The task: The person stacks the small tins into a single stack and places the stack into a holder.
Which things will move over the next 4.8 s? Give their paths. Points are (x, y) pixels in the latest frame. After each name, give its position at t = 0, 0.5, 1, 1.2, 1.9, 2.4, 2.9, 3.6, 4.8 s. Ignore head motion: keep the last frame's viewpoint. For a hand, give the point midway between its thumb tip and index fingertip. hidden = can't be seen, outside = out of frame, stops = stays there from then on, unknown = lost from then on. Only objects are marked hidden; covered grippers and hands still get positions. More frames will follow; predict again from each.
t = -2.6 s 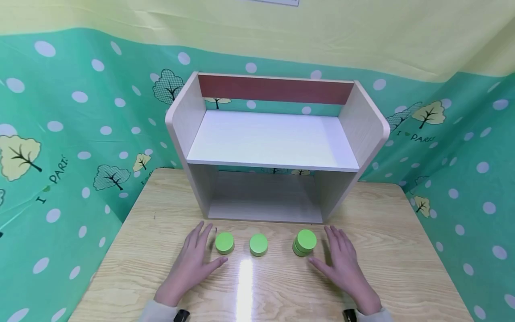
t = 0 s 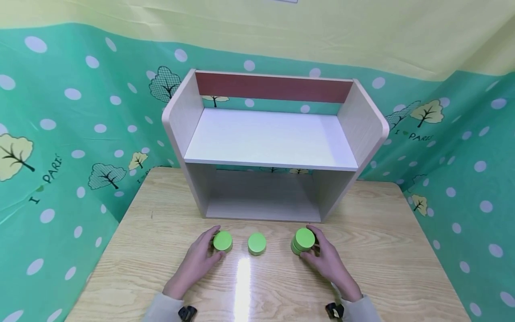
small green round tin: (223, 241) (224, 240) (227, 239) (228, 237) (235, 236) (241, 233) (249, 232) (262, 229) (288, 225)
left hand: (217, 242) (219, 240) (222, 237) (224, 236) (230, 235) (236, 232) (246, 231) (259, 229) (287, 224)

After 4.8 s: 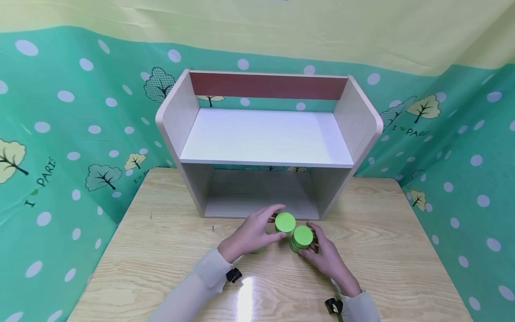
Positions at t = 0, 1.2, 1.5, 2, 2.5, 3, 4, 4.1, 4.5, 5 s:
small green round tin: (285, 224) (306, 231) stops
left hand: (284, 222) (306, 228) (306, 229) (305, 230) (289, 226) (268, 226) (254, 236) (253, 237) stops

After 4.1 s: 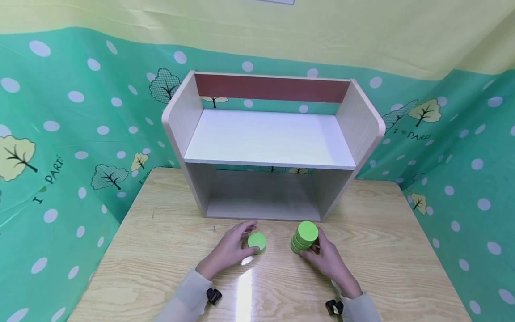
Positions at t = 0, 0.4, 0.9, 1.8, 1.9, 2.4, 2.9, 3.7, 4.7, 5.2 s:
small green round tin: (257, 242) (257, 242) (257, 243) (256, 242) (256, 242) (257, 241) (258, 240) (261, 235) (263, 225) (271, 220)
left hand: (255, 237) (255, 239) (253, 241) (252, 240) (252, 240) (253, 240) (254, 238) (256, 232) (259, 222) (266, 217)

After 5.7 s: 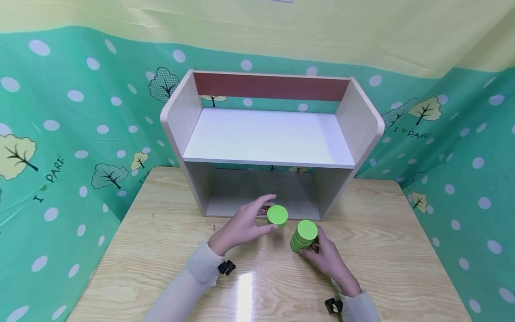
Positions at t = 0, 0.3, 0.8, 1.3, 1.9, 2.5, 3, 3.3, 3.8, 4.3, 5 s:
small green round tin: (277, 216) (284, 215) (294, 213) (303, 218) (309, 223) stops
left hand: (274, 213) (281, 211) (293, 211) (303, 214) (310, 219) (310, 222) (310, 223) (309, 223) (301, 225) (293, 232) (292, 238)

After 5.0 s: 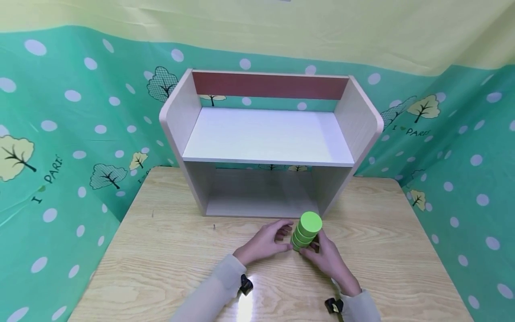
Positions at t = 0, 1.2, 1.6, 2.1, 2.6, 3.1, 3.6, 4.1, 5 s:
small green round tin: (306, 234) (306, 234) (306, 234) (306, 234) (304, 233) (300, 232) (295, 231) (288, 229) (274, 227)
small green round tin: (310, 224) (310, 224) (310, 224) (309, 224) (308, 223) (303, 223) (298, 222) (292, 220) (277, 217)
stacked pair of green tins: (300, 243) (300, 243) (300, 243) (300, 243) (298, 242) (294, 242) (291, 241) (284, 240) (272, 239)
left hand: (292, 237) (296, 237) (297, 237) (296, 236) (294, 236) (290, 235) (286, 235) (279, 234) (265, 231)
right hand: (302, 242) (304, 240) (304, 239) (304, 239) (303, 239) (299, 238) (294, 239) (286, 237) (274, 235)

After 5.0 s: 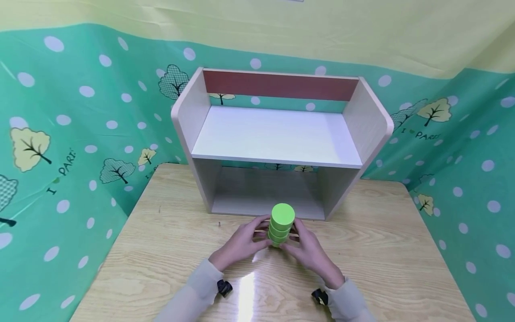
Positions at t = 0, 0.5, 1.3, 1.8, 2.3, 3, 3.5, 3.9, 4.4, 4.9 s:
small green round tin: (280, 226) (278, 225) (279, 222) (280, 218) (282, 213) (283, 205) (283, 197) (284, 190) (285, 180) (288, 165)
small green round tin: (282, 216) (280, 215) (281, 212) (282, 208) (284, 202) (286, 193) (286, 184) (287, 177) (289, 164) (293, 146)
stacked pair of green tins: (277, 238) (275, 237) (275, 234) (277, 231) (278, 226) (279, 220) (280, 214) (280, 208) (281, 199) (284, 186)
left hand: (271, 230) (267, 229) (268, 227) (269, 225) (270, 220) (270, 214) (269, 209) (269, 203) (270, 192) (272, 178)
right hand: (280, 234) (277, 232) (278, 230) (279, 228) (281, 223) (283, 216) (285, 210) (286, 205) (288, 195) (290, 181)

